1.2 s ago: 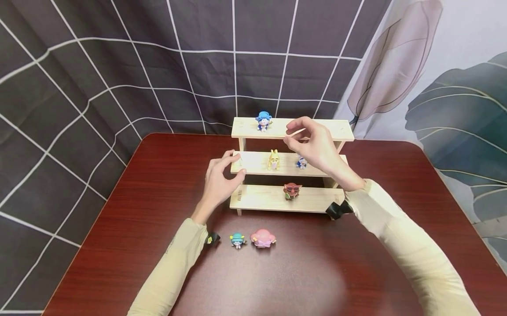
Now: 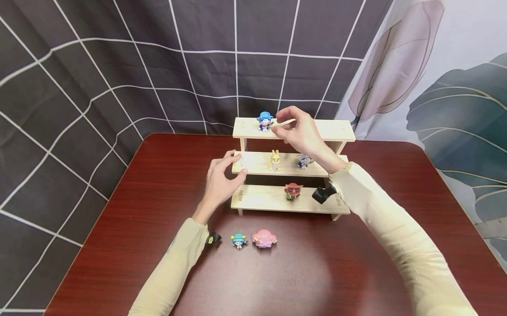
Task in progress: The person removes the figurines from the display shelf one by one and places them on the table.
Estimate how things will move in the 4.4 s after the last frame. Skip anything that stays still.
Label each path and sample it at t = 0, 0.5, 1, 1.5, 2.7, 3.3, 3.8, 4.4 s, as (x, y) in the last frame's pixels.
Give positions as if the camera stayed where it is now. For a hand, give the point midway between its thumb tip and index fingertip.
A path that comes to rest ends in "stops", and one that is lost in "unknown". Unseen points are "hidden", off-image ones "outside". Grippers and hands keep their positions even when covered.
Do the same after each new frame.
blue-haired figurine: (265, 121) (265, 121) (265, 121) (265, 121) (269, 125) (277, 133) (282, 142) (289, 155)
right hand: (278, 123) (275, 119) (271, 118) (268, 118) (272, 123) (281, 131) (287, 140) (293, 153)

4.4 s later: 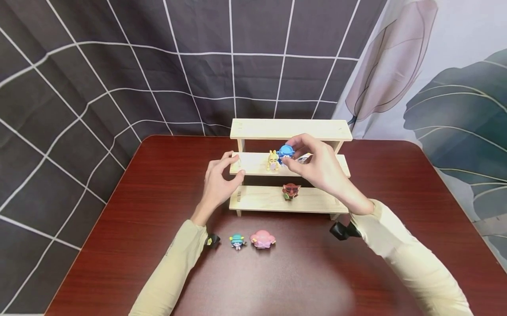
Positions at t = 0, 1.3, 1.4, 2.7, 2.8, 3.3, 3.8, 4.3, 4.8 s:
blue-haired figurine: (285, 155) (294, 188) (294, 192) (294, 224) (293, 227) (291, 233) (289, 237) stops
right hand: (289, 154) (298, 189) (300, 193) (298, 226) (298, 229) (295, 235) (291, 240) stops

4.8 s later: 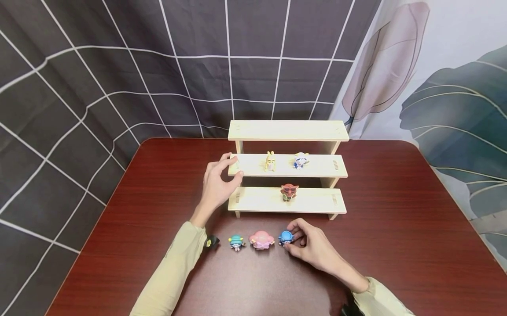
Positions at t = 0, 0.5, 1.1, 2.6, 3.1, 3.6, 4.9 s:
right hand: (290, 241) (295, 238) (308, 222) (320, 167) (316, 161) (311, 159) (304, 159)

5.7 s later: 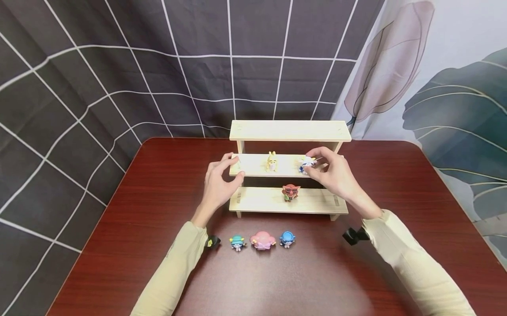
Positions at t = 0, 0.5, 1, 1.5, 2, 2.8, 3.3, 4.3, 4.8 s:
white-haired figurine with blue outfit: (307, 164) (310, 172) (313, 180) (317, 189) (316, 203) (313, 218) (312, 224) (308, 233) (307, 234)
right hand: (311, 164) (314, 171) (318, 179) (320, 189) (319, 205) (316, 219) (315, 225) (313, 235) (312, 238)

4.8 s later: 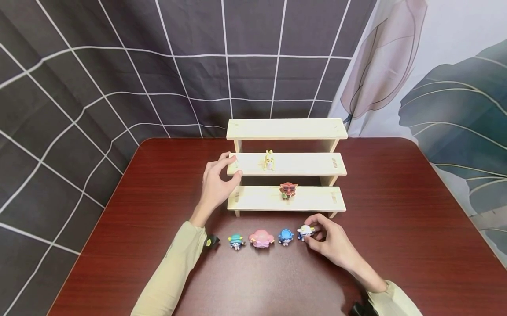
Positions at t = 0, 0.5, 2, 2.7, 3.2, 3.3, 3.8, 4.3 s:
right hand: (310, 235) (309, 236) (314, 230) (321, 192) (308, 176) (306, 173) (297, 163) (287, 160)

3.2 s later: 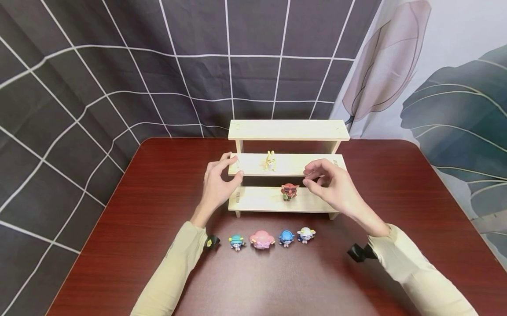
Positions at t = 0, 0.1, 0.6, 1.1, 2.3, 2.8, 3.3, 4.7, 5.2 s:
yellow long-eared figurine: (270, 161) (270, 161) (270, 161) (270, 161) (270, 160) (270, 160) (273, 160) (305, 168) (314, 179)
right hand: (309, 177) (308, 174) (299, 164) (289, 161) (275, 160) (273, 160) (276, 160) (309, 169) (318, 180)

